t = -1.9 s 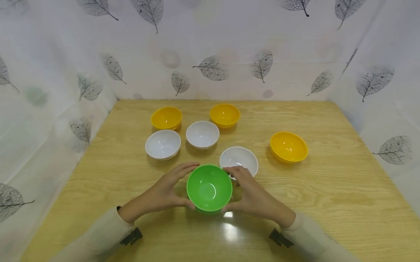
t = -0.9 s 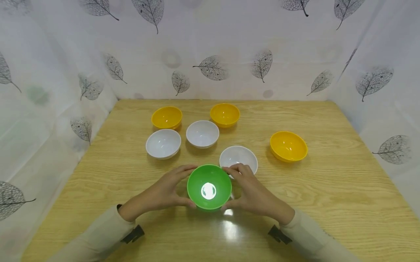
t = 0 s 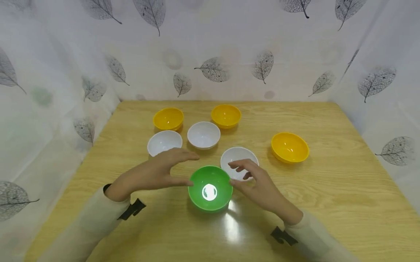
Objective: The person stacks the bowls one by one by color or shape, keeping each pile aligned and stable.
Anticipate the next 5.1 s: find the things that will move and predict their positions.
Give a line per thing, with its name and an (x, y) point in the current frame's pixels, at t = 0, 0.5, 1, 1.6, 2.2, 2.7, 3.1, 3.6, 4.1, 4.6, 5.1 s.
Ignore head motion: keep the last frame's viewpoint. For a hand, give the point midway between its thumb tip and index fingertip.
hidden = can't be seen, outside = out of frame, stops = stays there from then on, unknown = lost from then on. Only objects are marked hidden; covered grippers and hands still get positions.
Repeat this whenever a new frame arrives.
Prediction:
left hand: (196, 171) (210, 139) (226, 122) (261, 98) (271, 98) (267, 115) (271, 126) (276, 131) (282, 135) stops
right hand: (229, 174) (256, 160) (274, 150) (290, 149) (302, 144) (311, 145) (314, 146) (312, 148) (307, 150) (305, 150) (301, 150)

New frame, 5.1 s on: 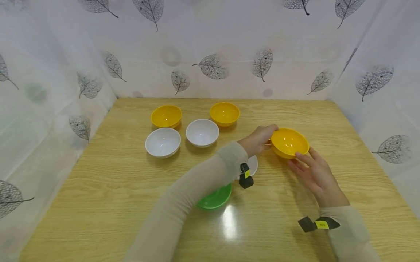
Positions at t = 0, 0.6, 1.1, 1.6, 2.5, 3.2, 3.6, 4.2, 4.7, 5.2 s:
yellow plastic bowl: (289, 143) (295, 138) (302, 135) (301, 135) (278, 135) (252, 143) (241, 151) (227, 158) (218, 165) (212, 176)
left hand: (280, 131) (284, 130) (291, 133) (287, 128) (267, 127) (241, 138) (229, 147) (216, 153) (208, 163) (200, 175)
right hand: (301, 148) (307, 145) (314, 144) (315, 143) (293, 142) (271, 148) (258, 157) (244, 160) (235, 168) (228, 179)

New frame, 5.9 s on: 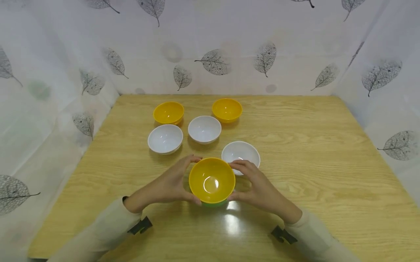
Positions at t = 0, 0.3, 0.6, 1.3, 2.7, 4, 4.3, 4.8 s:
left hand: (201, 180) (201, 180) (201, 180) (202, 174) (194, 72) (202, 90) (205, 92) (212, 94)
right hand: (227, 182) (227, 182) (228, 182) (234, 171) (255, 94) (253, 103) (251, 105) (247, 106)

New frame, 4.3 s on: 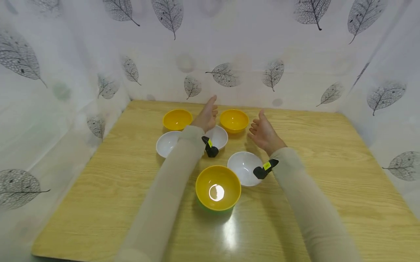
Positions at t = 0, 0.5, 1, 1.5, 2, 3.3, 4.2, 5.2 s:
yellow plastic bowl: (234, 121) (235, 121) (238, 118) (239, 118) (242, 114) (248, 112) (240, 128) (223, 169)
left hand: (215, 102) (221, 104) (231, 103) (227, 104) (231, 102) (240, 111) (230, 127) (211, 166)
right hand: (258, 116) (255, 116) (256, 115) (252, 122) (251, 117) (259, 116) (256, 130) (239, 166)

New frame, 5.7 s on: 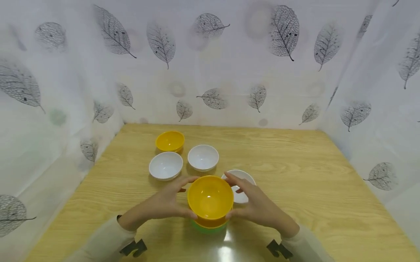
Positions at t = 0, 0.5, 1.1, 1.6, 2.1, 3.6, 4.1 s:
left hand: (200, 197) (200, 202) (200, 202) (196, 196) (177, 162) (145, 115) (149, 124)
right hand: (225, 195) (225, 200) (225, 201) (230, 187) (235, 161) (198, 117) (191, 125)

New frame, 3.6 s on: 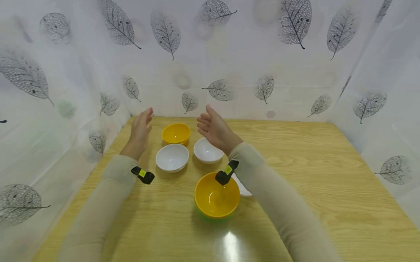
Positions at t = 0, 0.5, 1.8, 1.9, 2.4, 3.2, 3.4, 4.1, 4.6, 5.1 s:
yellow plastic bowl: (176, 134) (176, 134) (176, 133) (176, 133) (175, 133) (176, 133) (176, 131) (176, 120) (178, 109) (181, 106)
left hand: (151, 108) (155, 117) (165, 125) (166, 126) (168, 127) (169, 127) (167, 126) (167, 114) (164, 105) (166, 103)
right hand: (204, 110) (197, 118) (192, 123) (192, 123) (190, 126) (187, 126) (188, 125) (185, 119) (182, 114) (193, 109)

